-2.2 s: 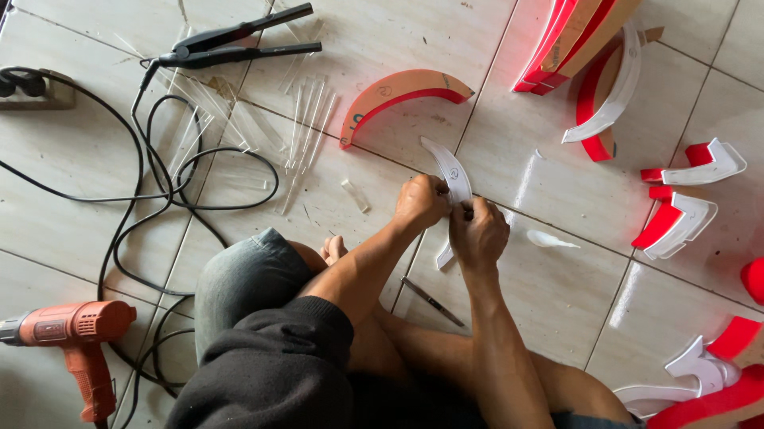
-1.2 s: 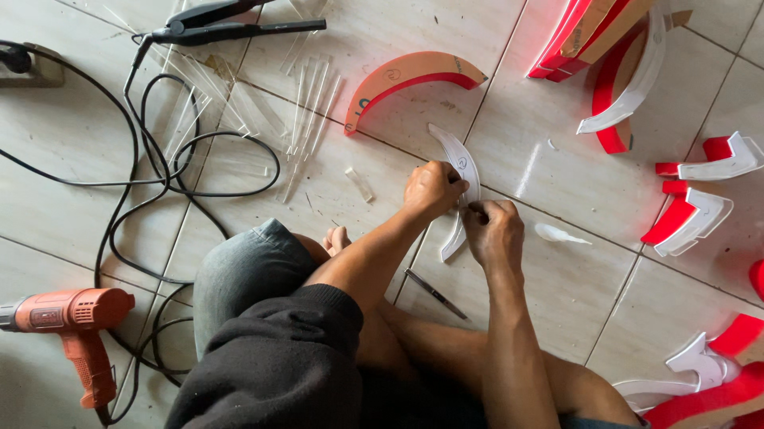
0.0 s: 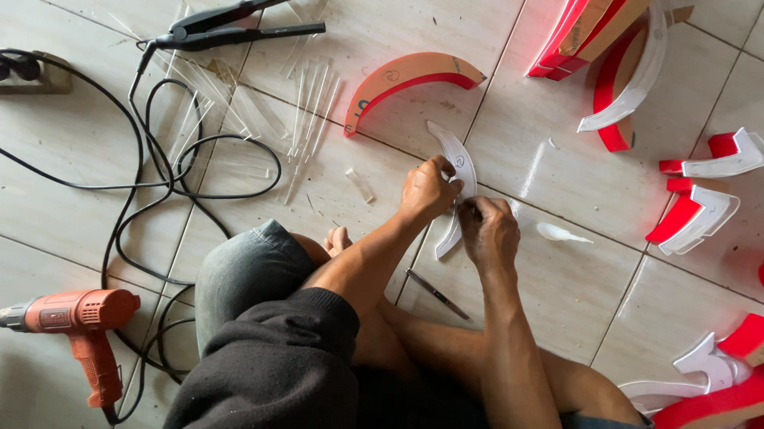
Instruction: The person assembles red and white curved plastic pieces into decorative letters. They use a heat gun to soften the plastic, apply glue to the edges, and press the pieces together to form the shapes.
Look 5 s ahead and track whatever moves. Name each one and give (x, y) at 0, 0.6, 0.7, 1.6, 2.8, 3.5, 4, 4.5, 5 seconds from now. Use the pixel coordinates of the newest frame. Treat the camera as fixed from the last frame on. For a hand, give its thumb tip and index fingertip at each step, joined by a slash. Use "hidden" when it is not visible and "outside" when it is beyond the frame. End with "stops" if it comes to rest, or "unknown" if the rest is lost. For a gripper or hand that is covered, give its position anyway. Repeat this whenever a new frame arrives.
small white glue bottle: (556, 232) (556, 232) (556, 232) (556, 232) (556, 232) (556, 232) (556, 232) (556, 232) (540, 220)
right hand: (461, 207)/(464, 206) (460, 209)/(465, 206) (461, 208)/(464, 206) (459, 207)/(463, 206) (458, 207)/(461, 207) (459, 206)/(461, 206) (465, 207)/(470, 205) (538, 248)/(580, 244) (527, 225)/(536, 218)

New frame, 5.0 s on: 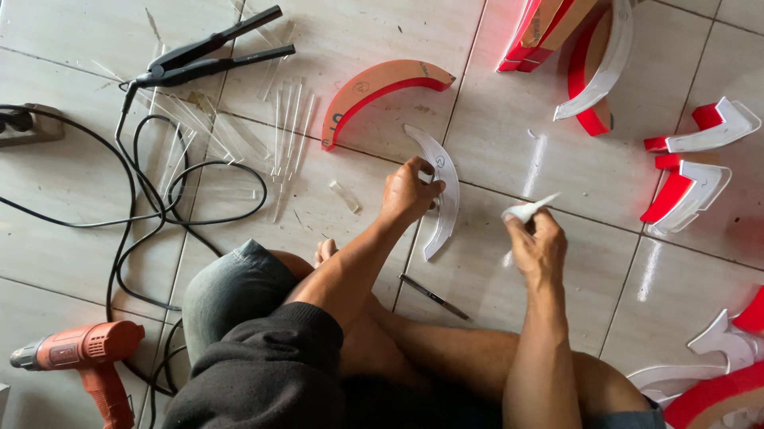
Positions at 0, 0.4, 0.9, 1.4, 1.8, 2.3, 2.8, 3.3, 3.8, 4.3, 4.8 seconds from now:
small white glue bottle: (525, 211) (477, 222) (478, 222) (483, 226) (480, 217) (483, 217) (521, 205) (519, 206) (519, 206) (519, 210) (524, 210)
right hand: (513, 217)/(523, 210) (473, 233)/(476, 216) (472, 226)/(471, 210) (482, 233)/(477, 219) (478, 226)/(475, 212) (484, 225)/(480, 211) (505, 210)/(517, 198) (501, 212)/(513, 200) (502, 211)/(513, 200) (504, 212)/(515, 201) (520, 238)/(545, 224)

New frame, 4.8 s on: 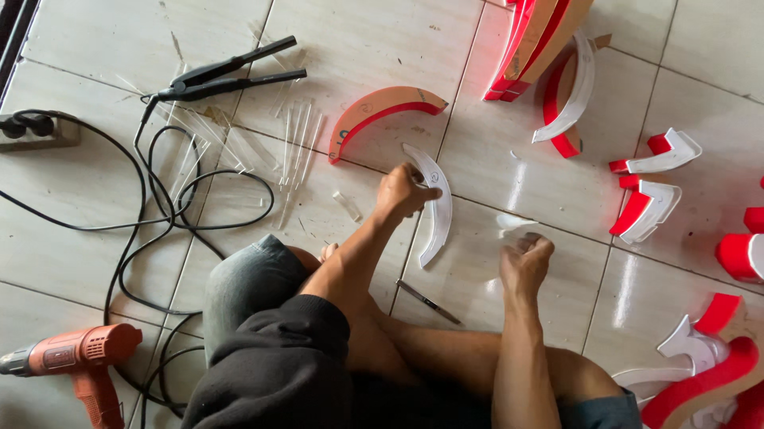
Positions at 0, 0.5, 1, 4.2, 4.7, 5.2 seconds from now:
white crescent plastic piece: (442, 201) (443, 193) (444, 206) (643, 81) stops
white L-shaped backing piece: (670, 157) (670, 157) (670, 157) (670, 157) (670, 157) (680, 137)
left hand: (439, 198)/(420, 186) (300, 279)/(283, 245) (262, 329)/(232, 287) unknown
right hand: (507, 250)/(529, 237) (430, 244)/(471, 213) (468, 251)/(481, 231) (658, 166)/(707, 155) (648, 182)/(702, 164) (637, 175)/(627, 164)

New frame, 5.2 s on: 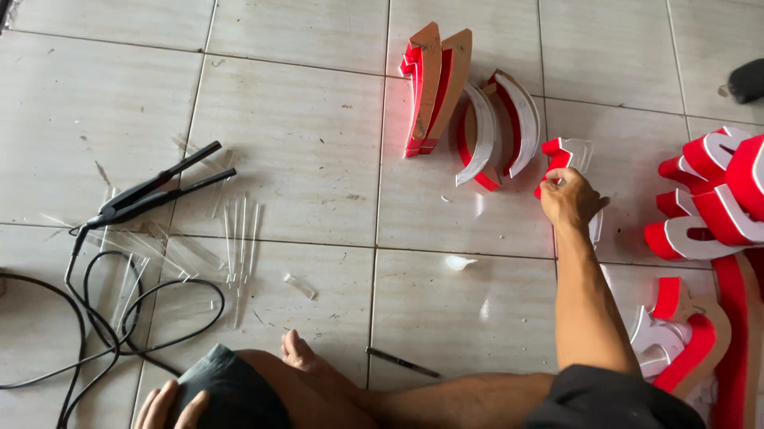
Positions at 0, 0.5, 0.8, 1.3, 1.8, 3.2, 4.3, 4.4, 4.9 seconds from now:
red L-shaped letter shell: (555, 158) (414, 303) (381, 283) (477, 250) (473, 256) (524, 297) (445, 273) (443, 274) (431, 265)
white L-shaped backing piece: (577, 156) (463, 209) (374, 252) (387, 284) (380, 287) (434, 262) (426, 278) (421, 270) (399, 233)
right hand: (552, 197)/(542, 188) (457, 343)/(447, 334) (400, 338)/(392, 295) (466, 293)/(477, 264) (460, 304)/(454, 267) (480, 320)/(501, 292) (426, 310)/(441, 290) (430, 307)/(446, 285) (469, 307)/(468, 265)

